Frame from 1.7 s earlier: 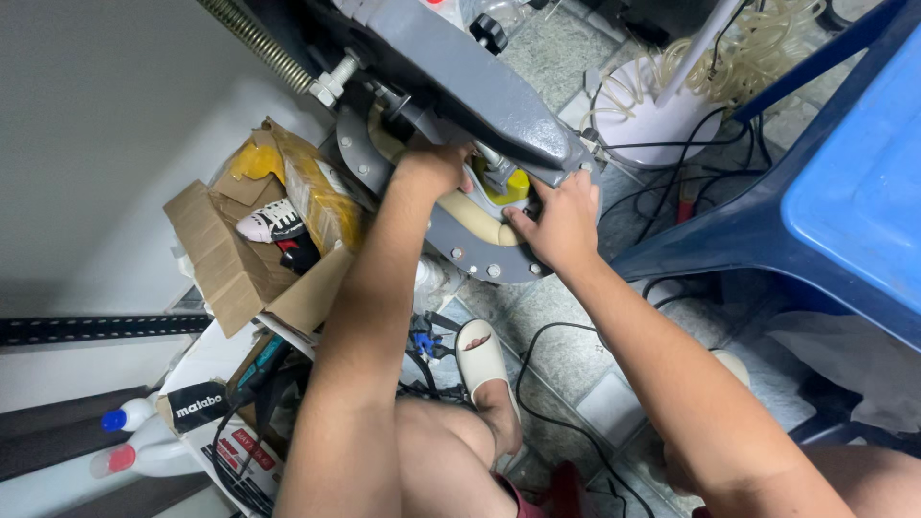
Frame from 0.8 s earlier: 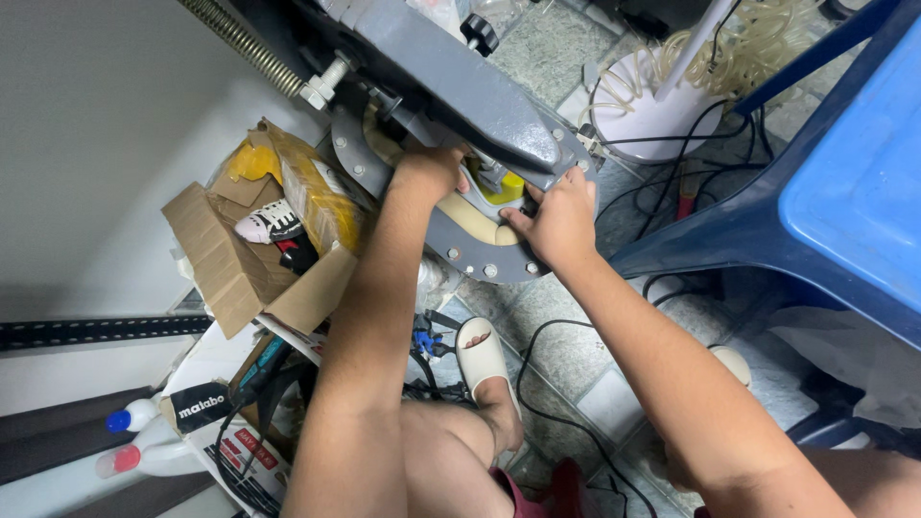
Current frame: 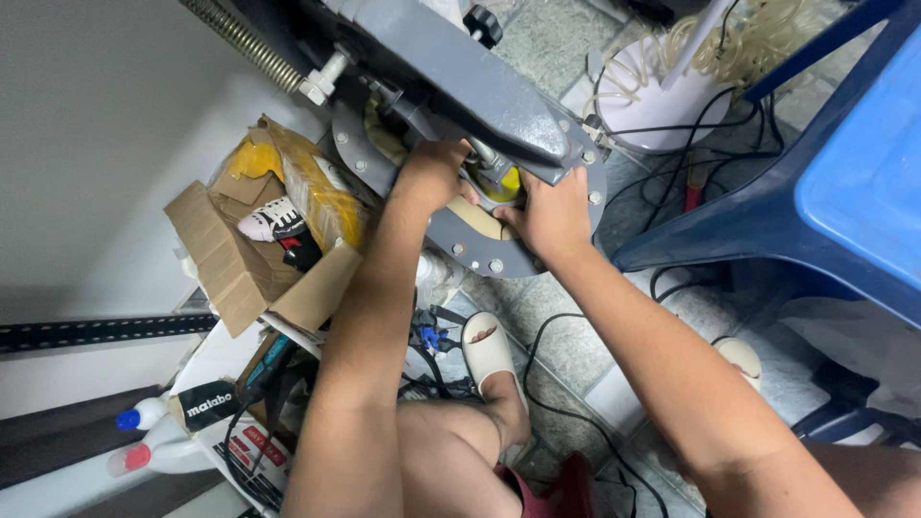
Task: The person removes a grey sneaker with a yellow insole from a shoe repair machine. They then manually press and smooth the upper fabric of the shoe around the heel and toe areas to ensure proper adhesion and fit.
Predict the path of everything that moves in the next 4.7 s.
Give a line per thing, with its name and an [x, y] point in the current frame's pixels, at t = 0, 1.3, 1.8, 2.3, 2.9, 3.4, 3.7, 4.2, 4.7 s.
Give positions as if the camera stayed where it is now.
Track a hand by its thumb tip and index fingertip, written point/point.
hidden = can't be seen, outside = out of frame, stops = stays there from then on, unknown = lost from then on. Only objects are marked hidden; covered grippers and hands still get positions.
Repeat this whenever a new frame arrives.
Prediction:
grey sneaker with white sole and yellow last: [489, 181] [486, 189] [498, 196] [450, 163] [470, 188] [453, 174] [428, 179] [560, 368] outside
grey press clamp bracket with black knob: [471, 40] [471, 40] [507, 78] [533, 155] stops
left hand: [471, 199]/[473, 161] [479, 192]/[451, 152] [544, 190]/[463, 131] [522, 225]/[528, 180] [485, 199]/[494, 157] [454, 153]/[452, 150] [428, 172]/[415, 167] [608, 431]/[589, 402] outside
right hand: [496, 219]/[508, 153] [541, 138]/[526, 115] [522, 46]/[504, 62] [583, 124]/[553, 119] [558, 200]/[550, 187] [498, 280]/[508, 237] [429, 228]/[454, 180] [571, 446]/[597, 310] outside/[873, 490]

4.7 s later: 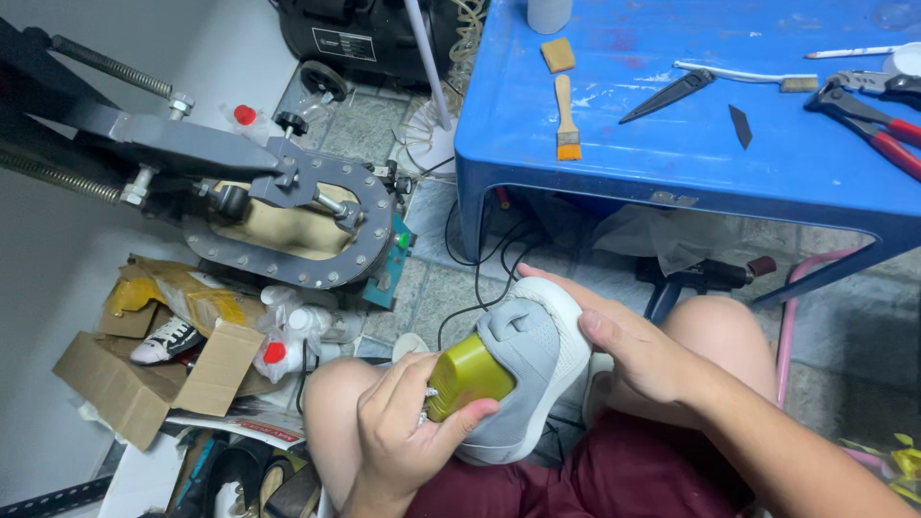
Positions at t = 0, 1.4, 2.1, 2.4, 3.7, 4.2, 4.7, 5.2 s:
grey sneaker with white sole and yellow last: [518, 367] [552, 325] [554, 381] [559, 389] [554, 374] [552, 384] [541, 372] [543, 379]
left hand: [497, 401]/[455, 360] [562, 373]/[511, 354] [542, 353]/[535, 301] [548, 354]/[538, 311] [544, 316]/[536, 300] [517, 299]/[529, 315] [528, 339]/[516, 298] [528, 339]/[528, 290]
right hand: [590, 321]/[530, 274] [595, 296]/[564, 263] [602, 348]/[562, 311] [585, 350]/[560, 300] [560, 316]/[541, 278] [576, 296]/[558, 297] [564, 322]/[537, 289] [545, 320]/[541, 293]

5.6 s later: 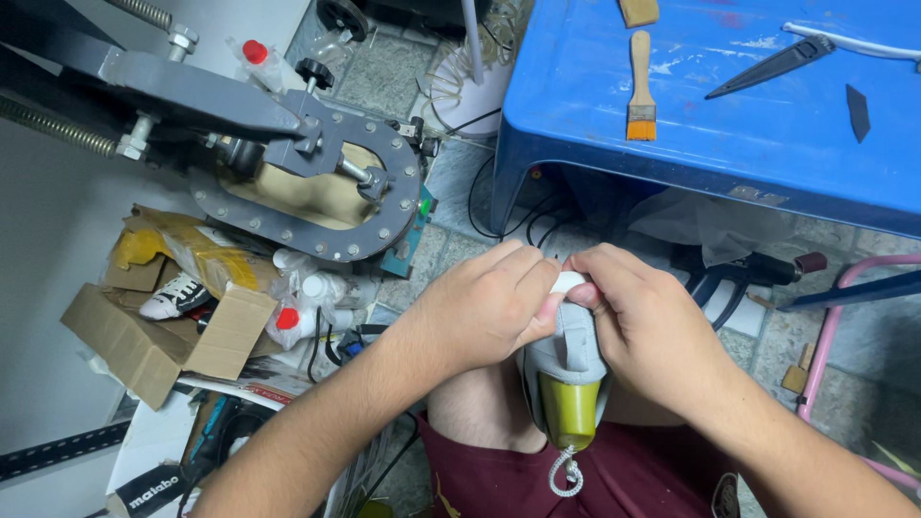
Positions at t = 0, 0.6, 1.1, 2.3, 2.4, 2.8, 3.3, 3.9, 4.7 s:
grey sneaker with white sole and yellow last: [566, 360] [566, 347] [562, 361] [554, 359] [558, 364] [554, 356] [552, 358] [536, 372] [564, 367]
left hand: [555, 311]/[550, 281] [553, 293]/[557, 259] [549, 302]/[550, 287] [547, 300]/[554, 284] [554, 312]/[558, 291] [549, 296]/[566, 272] [558, 300]/[554, 284] [552, 320]/[510, 311] [511, 357]/[499, 290]
right hand: [581, 290]/[569, 272] [582, 276]/[573, 261] [590, 326]/[567, 285] [590, 316]/[577, 279] [593, 320]/[578, 282] [581, 305]/[571, 268] [577, 304]/[570, 275] [561, 303]/[555, 276] [599, 294]/[561, 281]

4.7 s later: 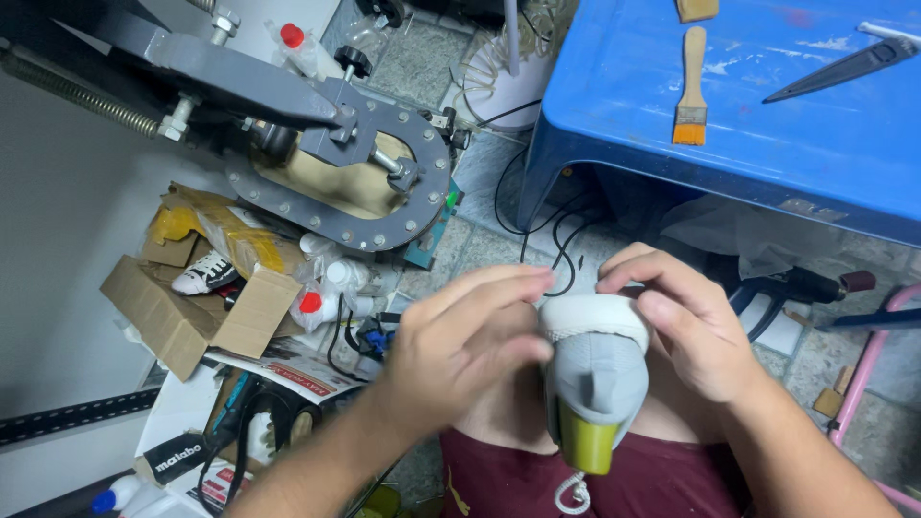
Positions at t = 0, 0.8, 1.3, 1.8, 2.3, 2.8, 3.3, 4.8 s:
grey sneaker with white sole and yellow last: [594, 374] [687, 362] [638, 372] [622, 356] [627, 347] [618, 346] [617, 335] [652, 364]
left hand: [542, 362]/[531, 291] [632, 420]/[688, 342] [701, 342]/[697, 287] [638, 300]/[631, 281] [668, 291]/[667, 262] [657, 286]/[639, 266] [629, 271]/[638, 248] [662, 421]/[620, 333]
right hand: [637, 300]/[595, 283] [787, 319]/[691, 290] [695, 242]/[641, 275] [676, 311]/[688, 272] [675, 288]/[685, 264] [673, 272]/[682, 256] [669, 274]/[676, 258] [722, 286]/[621, 276]

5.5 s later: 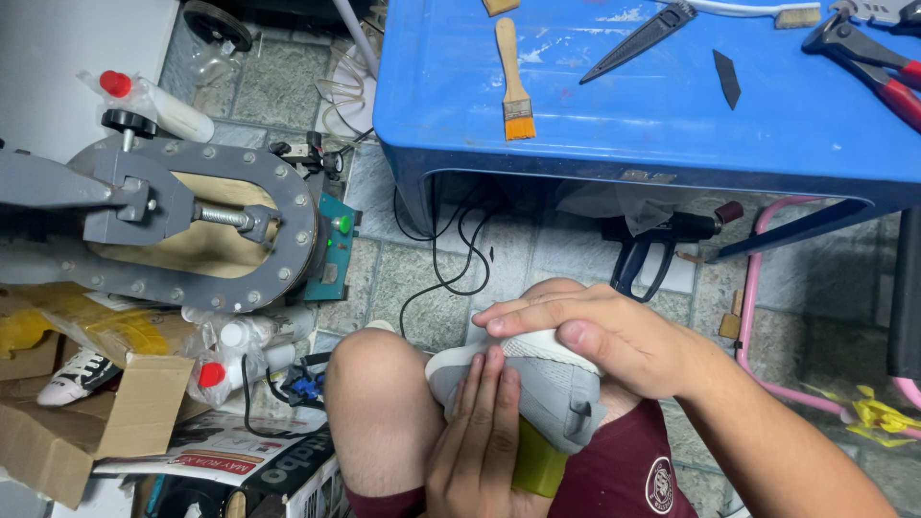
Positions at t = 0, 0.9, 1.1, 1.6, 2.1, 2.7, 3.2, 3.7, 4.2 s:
grey sneaker with white sole and yellow last: [535, 396] [536, 388] [537, 379] [532, 334] [535, 350] [479, 436] [456, 423] [448, 428] [445, 425]
left hand: [550, 422]/[505, 366] [571, 407]/[522, 355] [562, 408]/[512, 348] [534, 380]/[499, 280] [533, 404]/[511, 299] [442, 410]/[429, 352] [404, 395]/[409, 367] [410, 369]/[410, 356] [424, 392]/[414, 351]
right hand: [571, 329]/[502, 328] [546, 311]/[502, 327] [544, 301]/[505, 324] [545, 248]/[501, 277] [583, 288]/[540, 280] [502, 370]/[475, 337] [463, 369]/[446, 339] [442, 377]/[447, 343] [444, 372]/[435, 354]

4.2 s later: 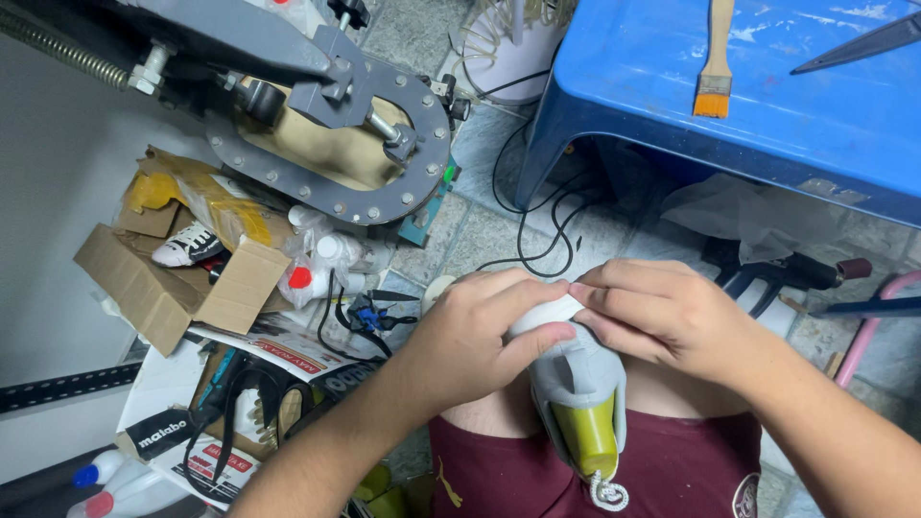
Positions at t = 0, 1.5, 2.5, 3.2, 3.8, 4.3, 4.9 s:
grey sneaker with white sole and yellow last: [576, 377] [572, 363] [579, 361] [592, 348] [567, 352] [553, 359] [567, 375]
left hand: [563, 338]/[561, 296] [538, 327]/[538, 277] [550, 338]/[563, 277] [527, 311]/[555, 257] [521, 331]/[543, 292] [520, 344]/[541, 306] [525, 329]/[571, 304]
right hand: [584, 326]/[580, 306] [590, 304]/[563, 279] [558, 437]/[612, 305] [633, 377]/[599, 278] [571, 383]/[562, 297] [558, 398]/[558, 309] [557, 433]/[590, 341]

